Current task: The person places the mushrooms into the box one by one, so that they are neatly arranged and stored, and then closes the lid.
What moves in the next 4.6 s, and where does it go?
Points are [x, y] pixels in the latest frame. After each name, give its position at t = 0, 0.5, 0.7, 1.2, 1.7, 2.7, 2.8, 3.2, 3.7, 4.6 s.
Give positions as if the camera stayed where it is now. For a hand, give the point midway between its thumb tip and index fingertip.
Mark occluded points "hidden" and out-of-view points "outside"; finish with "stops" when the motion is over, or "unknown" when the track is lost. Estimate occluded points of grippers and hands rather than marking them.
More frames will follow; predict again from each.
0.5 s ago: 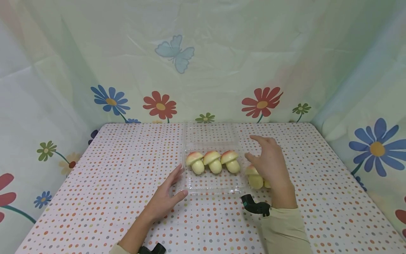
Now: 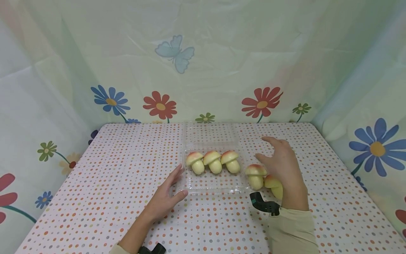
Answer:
yellow toy mushroom with red cap: [275, 186] [275, 186] [275, 186] [275, 186] [278, 186] [280, 175] [280, 173] [278, 167] [274, 160] [261, 157]
right hand: [269, 146] [276, 155] [279, 159] [278, 174] [278, 177] [284, 163] [284, 161] [282, 156] [277, 149] [264, 147]

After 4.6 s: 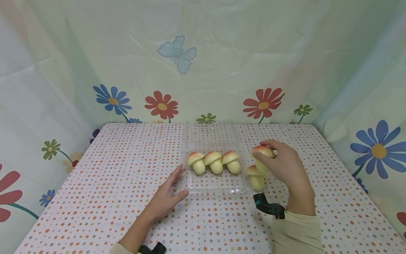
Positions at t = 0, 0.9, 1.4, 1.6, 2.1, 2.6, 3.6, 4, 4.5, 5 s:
yellow toy mushroom with red cap: [263, 158] [245, 158] [228, 161] [221, 162] [211, 168] [204, 173] [202, 177] [201, 176] [205, 178] [205, 178]
right hand: [265, 148] [247, 150] [232, 154] [226, 157] [214, 163] [208, 169] [207, 174] [207, 173] [209, 171] [214, 165]

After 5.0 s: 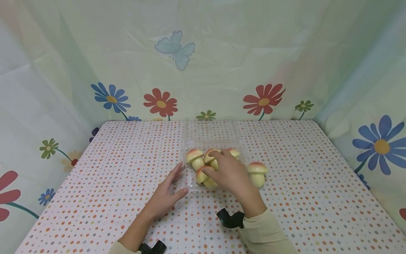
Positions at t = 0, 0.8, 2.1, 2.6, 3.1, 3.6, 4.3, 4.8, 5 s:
yellow toy mushroom with red cap: [258, 174] [258, 174] [258, 174] [258, 174] [258, 174] [258, 175] [260, 171] [264, 160] [264, 156]
right hand: [215, 162] [227, 155] [246, 151] [258, 152] [265, 163] [264, 169] [266, 164] [271, 153] [272, 148]

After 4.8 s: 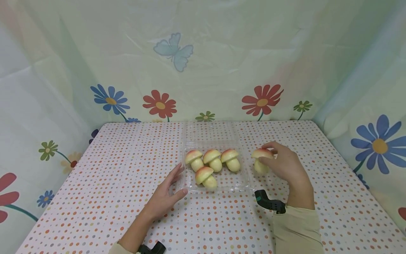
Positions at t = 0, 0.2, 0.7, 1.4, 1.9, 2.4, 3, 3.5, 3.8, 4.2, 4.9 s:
yellow toy mushroom with red cap: [261, 160] [262, 156] [259, 150] [246, 150] [232, 158] [229, 166] [227, 173] stops
right hand: [270, 153] [270, 149] [266, 145] [254, 146] [239, 151] [234, 161] [231, 170] [231, 174] [230, 174] [232, 173] [238, 152]

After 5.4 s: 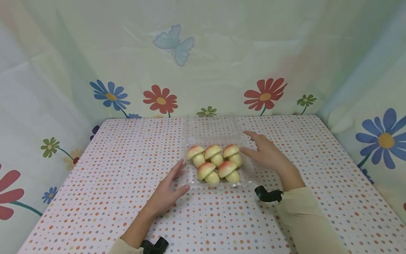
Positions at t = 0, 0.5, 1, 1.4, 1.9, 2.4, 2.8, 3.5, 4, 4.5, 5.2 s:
clear plastic box with hinged lid: [215, 155] [215, 155] [215, 155] [215, 154] [215, 151] [215, 145] [216, 145] [217, 156] [217, 161] stops
right hand: [251, 140] [251, 137] [250, 137] [249, 137] [250, 134] [251, 134] [251, 136] [255, 135] [256, 139] [258, 146] [261, 158]

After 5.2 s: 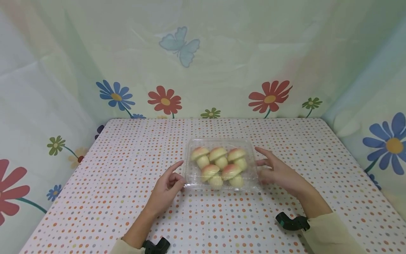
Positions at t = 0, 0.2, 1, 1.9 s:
right hand: [265, 160] [266, 164] [263, 169] [264, 170]

